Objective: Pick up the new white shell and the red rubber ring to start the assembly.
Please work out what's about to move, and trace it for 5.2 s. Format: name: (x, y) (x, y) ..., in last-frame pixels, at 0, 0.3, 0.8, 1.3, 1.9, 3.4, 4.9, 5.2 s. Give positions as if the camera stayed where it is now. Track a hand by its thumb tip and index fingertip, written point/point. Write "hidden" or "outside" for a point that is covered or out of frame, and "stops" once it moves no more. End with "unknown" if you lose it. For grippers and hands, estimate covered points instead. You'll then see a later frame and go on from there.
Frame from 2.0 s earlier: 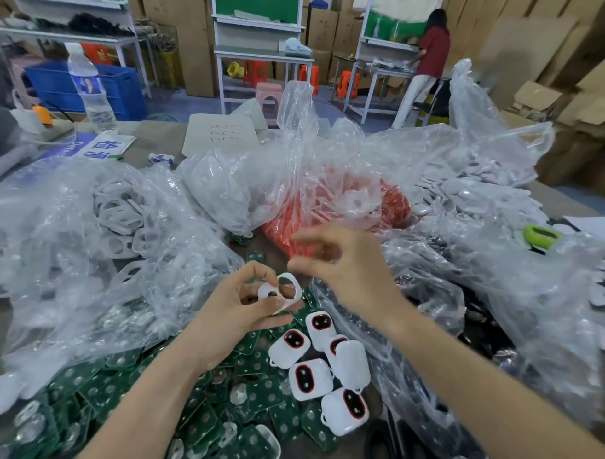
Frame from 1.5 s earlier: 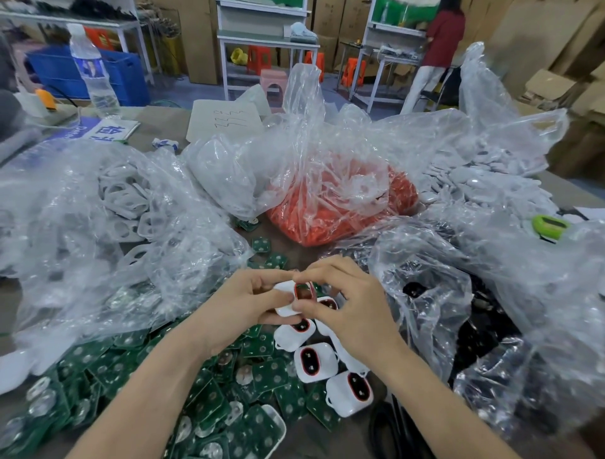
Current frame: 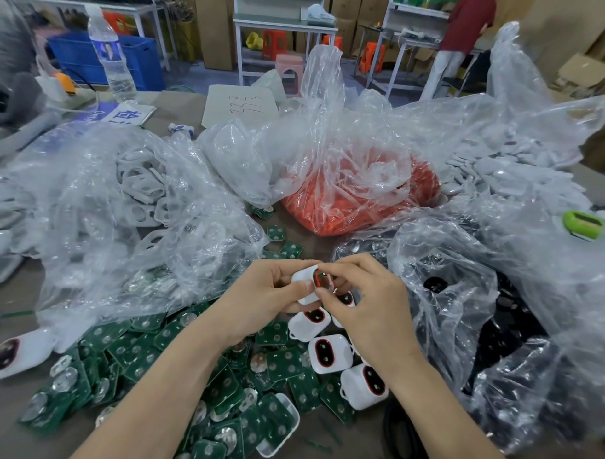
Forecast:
white plastic shell: (311, 284) (311, 287) (310, 286) (311, 288) (309, 288) (285, 256) (306, 264) (307, 262)
red rubber ring: (323, 280) (323, 283) (322, 282) (323, 282) (323, 283) (290, 247) (310, 261) (315, 263)
left hand: (314, 284)/(335, 267) (312, 287)/(331, 267) (313, 286)/(331, 268) (312, 286)/(329, 269) (312, 281)/(329, 271) (295, 253)/(294, 241) (316, 276)/(316, 240) (323, 280)/(321, 231)
right hand: (318, 286)/(317, 265) (318, 288)/(316, 268) (315, 289)/(314, 268) (315, 288)/(312, 266) (313, 288)/(313, 275) (299, 244)/(297, 242) (315, 258)/(313, 258) (317, 254)/(315, 253)

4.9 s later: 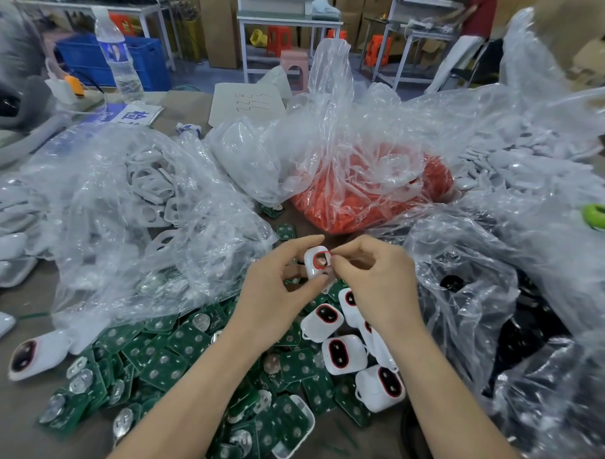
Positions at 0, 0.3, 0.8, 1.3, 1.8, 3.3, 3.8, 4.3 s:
white plastic shell: (318, 263) (319, 262) (318, 261) (310, 258) (313, 259) (312, 264) (323, 278) (328, 290)
red rubber ring: (321, 260) (327, 262) (334, 261) (318, 258) (321, 255) (311, 254) (321, 268) (324, 278)
left hand: (328, 276)/(328, 239) (336, 280)/(333, 230) (334, 280)/(330, 241) (329, 277)/(324, 238) (324, 278)/(323, 235) (310, 267)/(310, 229) (315, 275)/(330, 244) (326, 283)/(341, 250)
right hand: (327, 258)/(325, 258) (329, 254)/(327, 252) (331, 254)/(331, 251) (325, 255)/(315, 242) (313, 262)/(319, 239) (317, 258)/(313, 248) (326, 274)/(326, 261) (329, 283)/(331, 270)

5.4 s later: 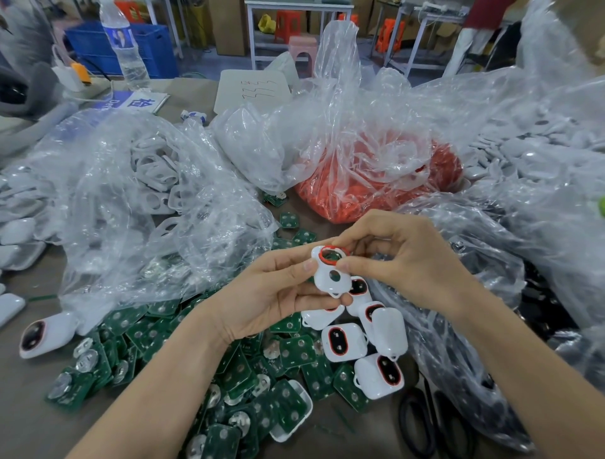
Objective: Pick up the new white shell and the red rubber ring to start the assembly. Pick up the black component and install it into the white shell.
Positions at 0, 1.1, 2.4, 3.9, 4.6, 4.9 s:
white plastic shell: (331, 271) (331, 282) (317, 266) (335, 275) (342, 270) (308, 231)
red rubber ring: (331, 256) (327, 270) (313, 260) (346, 273) (347, 270) (332, 261)
black oval component: hidden hidden hidden (346, 273) (347, 270) (332, 261)
left hand: (323, 261)/(351, 246) (329, 279)/(344, 241) (339, 288)/(341, 242) (343, 286)/(363, 253) (344, 281)/(361, 240) (313, 242)/(315, 211)
right hand: (335, 266)/(330, 246) (338, 276)/(331, 265) (522, 304)/(520, 290) (354, 277)/(349, 254) (341, 273)/(359, 256) (313, 227)/(321, 220)

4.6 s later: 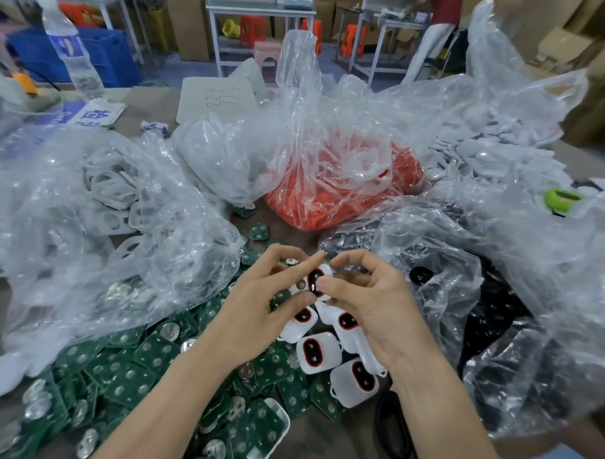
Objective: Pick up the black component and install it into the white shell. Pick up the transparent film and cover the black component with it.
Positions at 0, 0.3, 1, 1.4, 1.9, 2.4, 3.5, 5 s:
white plastic shell: (311, 281) (274, 245) (268, 265) (270, 275) (270, 272) (275, 277) (275, 274) (280, 273)
red rubber ring: (317, 281) (301, 273) (268, 256) (269, 268) (270, 266) (272, 268) (270, 264) (272, 269)
black oval component: (317, 281) (301, 273) (268, 255) (269, 267) (270, 266) (272, 268) (271, 263) (273, 268)
small white button: hidden hidden hidden hidden hidden hidden (421, 116) (288, 279)
clear plastic bag of small parts: (406, 112) (406, 112) (389, 105) (378, 101) (383, 93) (381, 95) (379, 100) (379, 100)
left hand: (314, 291)/(328, 250) (280, 255)/(280, 224) (273, 258)/(280, 253) (279, 274)/(287, 274) (283, 276)/(291, 276) (282, 275)/(287, 272) (273, 259)/(280, 261) (274, 264)/(292, 266)
right hand: (310, 284)/(326, 266) (278, 241)/(286, 233) (403, 75)/(414, 82) (400, 134)/(407, 132) (403, 108)/(411, 120) (398, 135)/(393, 140) (427, 90)/(422, 84) (284, 282)/(282, 253)

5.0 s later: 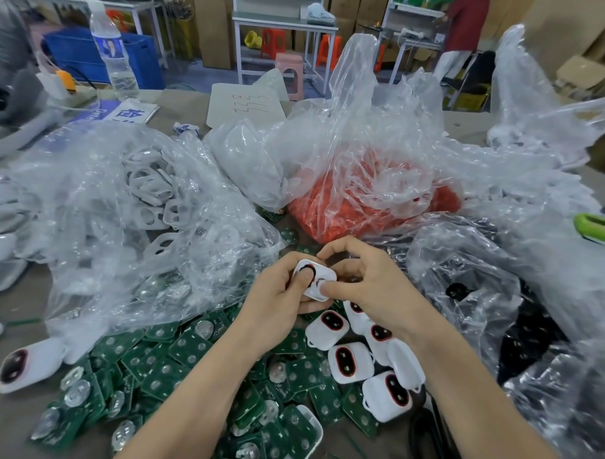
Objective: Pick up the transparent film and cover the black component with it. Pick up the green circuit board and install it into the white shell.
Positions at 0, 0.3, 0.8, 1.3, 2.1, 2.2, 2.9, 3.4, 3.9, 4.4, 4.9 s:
white plastic shell: (314, 279) (310, 277) (306, 277) (307, 278) (310, 277) (310, 277) (317, 278) (325, 282) (326, 283) (320, 280) (315, 280)
red rubber ring: (306, 274) (302, 272) (299, 273) (300, 275) (301, 273) (301, 273) (309, 276) (317, 284) (317, 284) (311, 282) (307, 281)
black oval component: (307, 274) (303, 271) (300, 272) (301, 274) (301, 272) (301, 272) (309, 274) (317, 284) (317, 284) (311, 282) (307, 281)
small white button: (323, 286) (318, 282) (313, 283) (315, 283) (321, 283) (321, 282) (329, 278) (334, 280) (342, 276) (339, 274) (324, 279)
left hand: (308, 269)/(327, 273) (303, 268)/(321, 268) (302, 266)/(320, 271) (302, 269)/(319, 273) (302, 268)/(318, 269) (303, 268)/(320, 269) (310, 273)/(324, 269) (338, 299)/(330, 268) (335, 296)/(325, 264) (329, 293)/(323, 261) (327, 296)/(322, 268)
right hand: (319, 288)/(319, 259) (317, 279)/(316, 259) (316, 272)/(309, 263) (318, 277)/(318, 273) (322, 276)/(332, 260) (321, 275)/(329, 259) (322, 270)/(319, 263) (328, 282)/(335, 273) (303, 164)/(287, 161) (300, 177)/(295, 167) (335, 230)/(336, 185)

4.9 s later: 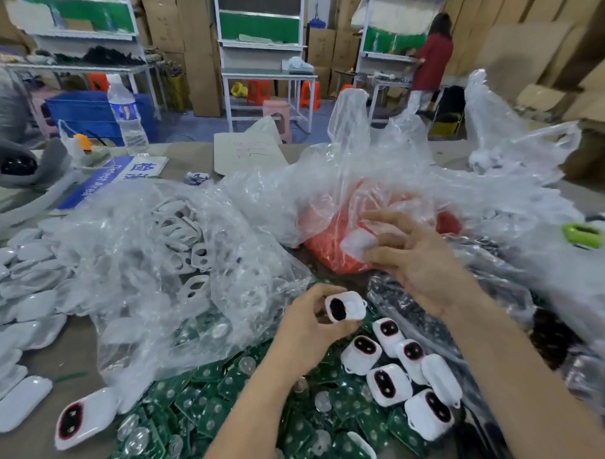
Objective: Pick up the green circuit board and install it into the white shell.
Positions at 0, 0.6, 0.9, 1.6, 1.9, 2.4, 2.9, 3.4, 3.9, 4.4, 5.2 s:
white plastic shell: (345, 308) (350, 308) (352, 310) (355, 317) stops
black oval component: (337, 309) (343, 310) (344, 310) (348, 318) (350, 316) stops
transparent film piece: (358, 243) (373, 311) (383, 310) (363, 308) (357, 316) stops
left hand: (358, 322)/(350, 296) (360, 325)/(356, 298) (361, 328)/(357, 299) (367, 339)/(366, 307) (368, 340)/(367, 308) (365, 339)/(367, 309) (365, 334)/(361, 293) (372, 337)/(372, 302) (370, 336)/(369, 303) (368, 338)/(368, 305) (356, 317)/(365, 308)
right hand: (361, 259)/(358, 220) (382, 307)/(376, 304) (391, 311)/(385, 309) (360, 292)/(360, 282) (352, 301)/(351, 293) (350, 308)/(345, 305) (358, 315)/(358, 310) (359, 319)/(362, 315) (351, 319)/(352, 318) (350, 319)/(351, 320) (367, 308)/(367, 305)

